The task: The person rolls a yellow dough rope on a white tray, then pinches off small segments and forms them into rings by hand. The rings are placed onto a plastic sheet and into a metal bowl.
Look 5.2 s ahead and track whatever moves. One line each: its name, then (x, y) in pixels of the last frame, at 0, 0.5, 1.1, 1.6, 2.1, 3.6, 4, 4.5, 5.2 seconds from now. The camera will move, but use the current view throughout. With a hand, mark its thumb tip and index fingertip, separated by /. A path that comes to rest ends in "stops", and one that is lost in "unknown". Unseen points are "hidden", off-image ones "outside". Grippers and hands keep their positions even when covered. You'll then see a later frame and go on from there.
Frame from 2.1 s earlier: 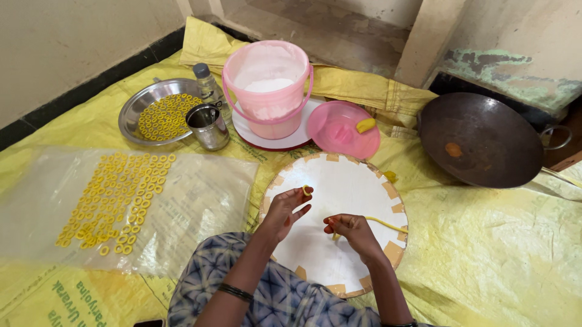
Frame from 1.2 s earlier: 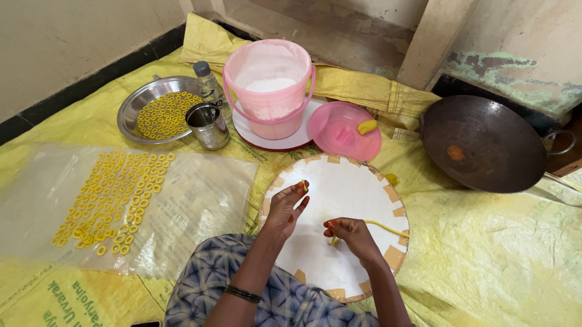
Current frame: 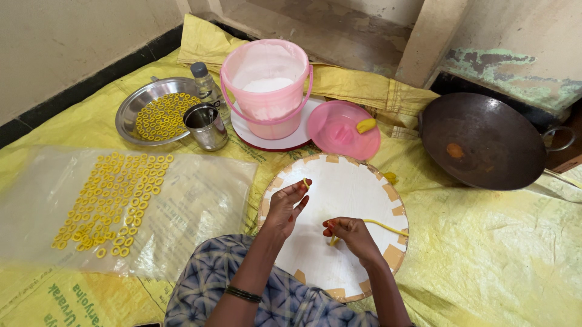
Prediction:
small yellow dough ring: (306, 183) (304, 180) (297, 181) (291, 182) stops
left hand: (305, 186)/(308, 184) (299, 181)/(305, 183) (280, 187)/(281, 186) (280, 190)/(279, 186) (334, 228)/(336, 213) (328, 213)/(330, 217) (333, 205)/(339, 208) (333, 218)/(340, 214) (332, 218)/(332, 217)
right hand: (331, 224)/(324, 226) (331, 224)/(324, 226) (334, 226)/(326, 228) (334, 226)/(327, 227) (335, 220)/(340, 207) (341, 215)/(341, 211) (338, 218)/(334, 217) (339, 226)/(332, 222) (340, 224)/(335, 223)

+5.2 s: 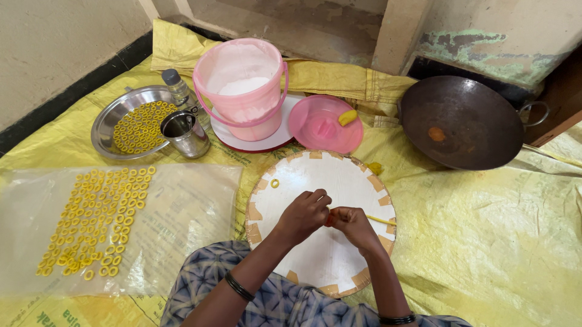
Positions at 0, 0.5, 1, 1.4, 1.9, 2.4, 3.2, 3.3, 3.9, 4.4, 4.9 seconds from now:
yellow dough rope: (369, 218) (371, 216) (371, 217) (370, 216) (370, 216) (370, 216) (372, 219) (372, 219) (371, 215) (356, 213) (351, 214)
small yellow dough ring: (319, 201) (314, 196) (316, 195) (317, 195) (319, 196) (315, 191) (285, 171) stops
left hand: (320, 215)/(319, 213) (308, 197)/(314, 198) (311, 198)/(317, 197) (317, 202)/(320, 194) (312, 193)/(318, 197) (309, 192)/(313, 194) (280, 174)/(282, 171) (293, 178)/(294, 175) (326, 209)/(325, 209) (316, 206)/(321, 208) (321, 210)/(327, 213)
right hand: (329, 220)/(324, 219) (334, 211)/(329, 209) (332, 211)/(328, 210) (333, 211)/(327, 209) (333, 211)/(328, 209) (331, 211)/(327, 209) (335, 213)/(330, 212) (334, 212)/(330, 208) (329, 220)/(335, 200) stops

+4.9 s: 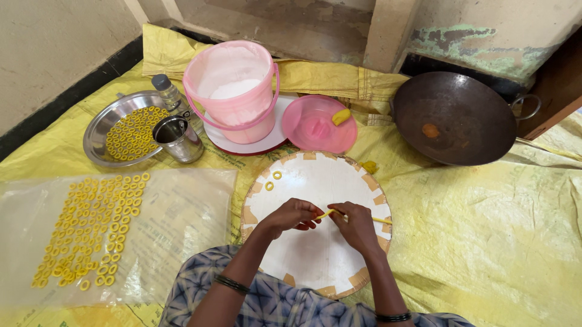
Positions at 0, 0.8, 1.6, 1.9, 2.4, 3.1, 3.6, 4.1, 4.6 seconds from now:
yellow dough rope: (346, 217) (340, 217) (334, 209) (338, 222) stops
small yellow dough ring: hidden hidden hidden (326, 199) (314, 193) stops
left hand: (316, 213)/(322, 216) (319, 197)/(326, 203) (325, 204)/(328, 196) (324, 207)/(326, 201) (315, 196)/(316, 194) (313, 193)/(318, 193) (319, 202)/(320, 190) (308, 191)/(311, 192) (310, 189)/(316, 190)
right hand: (332, 215)/(329, 206) (329, 215)/(331, 209) (332, 210)/(325, 209) (332, 208)/(325, 211) (339, 201)/(332, 204) stops

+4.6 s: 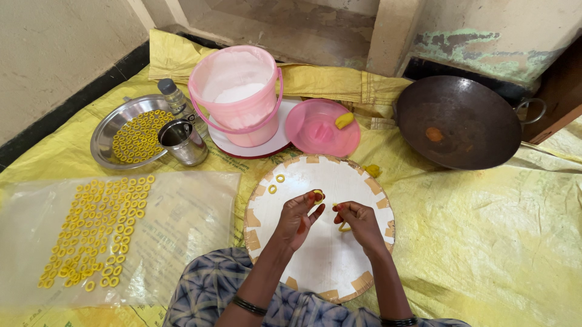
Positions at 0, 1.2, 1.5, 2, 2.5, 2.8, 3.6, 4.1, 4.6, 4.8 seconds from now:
yellow dough rope: (343, 228) (342, 228) (342, 229) (342, 229) (341, 230) (342, 232) (332, 231) (333, 224) stops
small yellow dough ring: (317, 196) (317, 196) (314, 196) (309, 195) (292, 176) stops
left hand: (312, 195)/(319, 196) (310, 196)/(317, 196) (308, 193)/(317, 196) (307, 197)/(310, 197) (287, 167)/(288, 162) (302, 194)/(303, 192) (321, 227)/(321, 227) (320, 221)/(323, 223) (325, 212)/(331, 209) (327, 217)/(329, 211)
right hand: (340, 207)/(333, 211) (339, 207)/(332, 211) (339, 208)/(333, 211) (339, 208)/(333, 211) (342, 208)/(336, 212) (336, 213)/(333, 209) (327, 243)/(330, 232) (331, 229)/(330, 224) (329, 226)/(325, 228) (330, 226)/(325, 228)

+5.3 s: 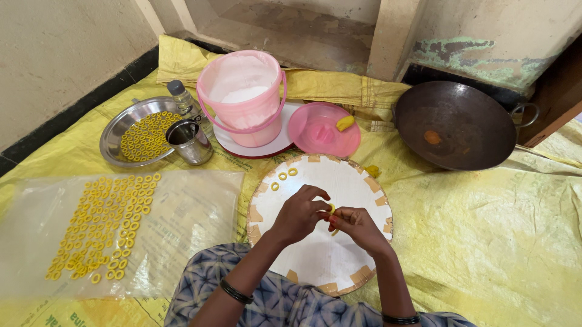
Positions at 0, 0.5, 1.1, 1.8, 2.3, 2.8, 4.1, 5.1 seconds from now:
yellow dough rope: (334, 224) (347, 220) (345, 223) (346, 222) (345, 222) (345, 222) (344, 211) (340, 225)
small yellow dough ring: (330, 208) (319, 200) (321, 202) (326, 203) (323, 200) (324, 196) (306, 163) (306, 163)
left hand: (327, 216)/(328, 211) (318, 203)/(320, 202) (317, 203)/(322, 200) (324, 208)/(329, 202) (313, 194)/(322, 199) (313, 196)/(322, 197) (310, 182)/(310, 179) (334, 225)/(333, 228)
right hand: (331, 218)/(327, 225) (345, 206)/(338, 211) (343, 208)/(337, 212) (342, 207)/(335, 212) (341, 208)/(335, 212) (340, 208)/(334, 212) (340, 206)/(337, 207) (335, 234)/(337, 220)

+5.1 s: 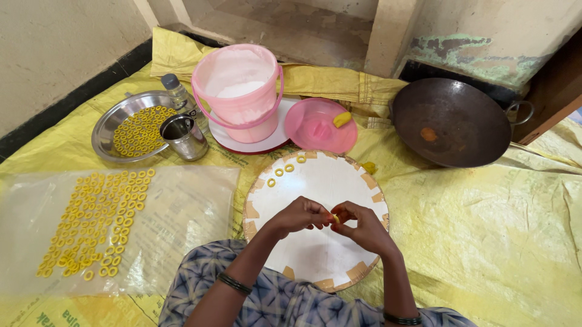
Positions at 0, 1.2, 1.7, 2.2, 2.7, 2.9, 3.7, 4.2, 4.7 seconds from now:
yellow dough rope: (336, 219) (332, 207) (333, 210) (335, 218) (349, 209) (348, 209) stops
small yellow dough ring: hidden hidden hidden (330, 209) (317, 196) (320, 195) (318, 193) (321, 190) (322, 198)
left hand: (331, 219)/(329, 222) (326, 201)/(333, 198) (328, 213)/(331, 206) (326, 213)/(326, 210) (312, 199)/(316, 197) (313, 199)/(319, 196) stops
right hand: (332, 228)/(333, 214) (332, 215)/(329, 217) (332, 216)/(327, 221) (334, 216)/(330, 222) (349, 203)/(343, 207) (347, 203)/(341, 208) (344, 204)/(338, 209) stops

